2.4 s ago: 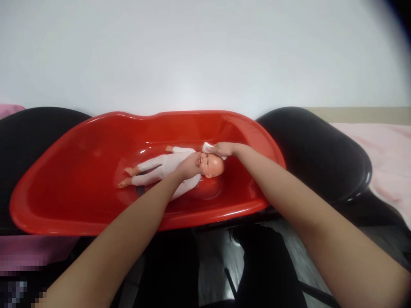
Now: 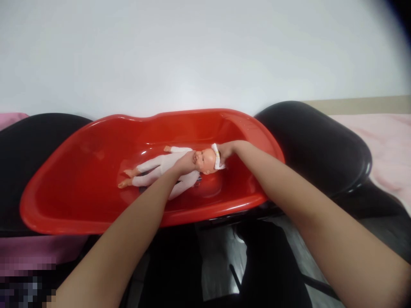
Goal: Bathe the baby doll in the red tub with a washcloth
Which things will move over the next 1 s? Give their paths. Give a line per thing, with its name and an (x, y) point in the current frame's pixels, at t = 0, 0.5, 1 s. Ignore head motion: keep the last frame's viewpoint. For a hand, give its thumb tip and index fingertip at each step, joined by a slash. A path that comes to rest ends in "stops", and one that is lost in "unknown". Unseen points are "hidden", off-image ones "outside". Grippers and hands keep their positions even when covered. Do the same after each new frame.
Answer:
white patterned washcloth: (217, 157) (218, 171) (207, 165)
right hand: (220, 169)/(215, 162) (213, 166)/(221, 167) (206, 161)/(210, 168)

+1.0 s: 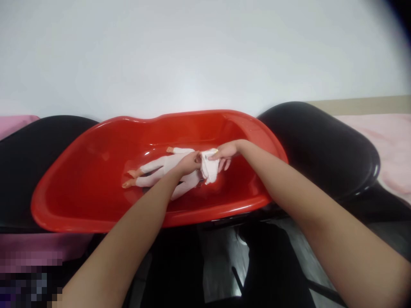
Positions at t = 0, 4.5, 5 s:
white patterned washcloth: (210, 166) (209, 162) (195, 150)
baby doll in white outfit: (180, 167) (189, 168) (190, 167)
left hand: (203, 165)/(203, 160) (208, 168)/(207, 155) (196, 153)/(194, 141)
right hand: (209, 162)/(213, 169) (220, 171)/(210, 156) (218, 170)/(212, 154)

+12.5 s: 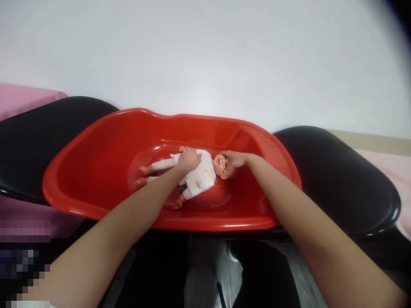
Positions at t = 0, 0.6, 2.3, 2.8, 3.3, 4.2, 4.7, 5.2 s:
white patterned washcloth: (200, 175) (190, 169) (171, 159) (151, 168) (172, 171) (161, 163) (155, 159) hidden
left hand: (200, 154)/(195, 153) (199, 164)/(197, 156) (179, 170)/(180, 164) (163, 159)/(160, 162) (178, 165)/(177, 165) unknown

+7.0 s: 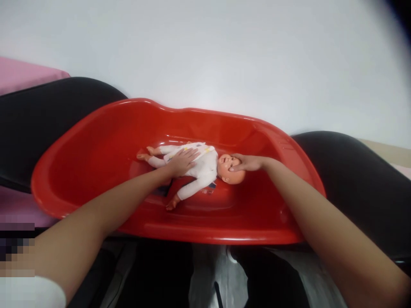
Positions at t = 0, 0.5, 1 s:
white patterned washcloth: (195, 152) (159, 149) hidden
left hand: (195, 162)/(200, 153) (172, 149)/(173, 144) unknown

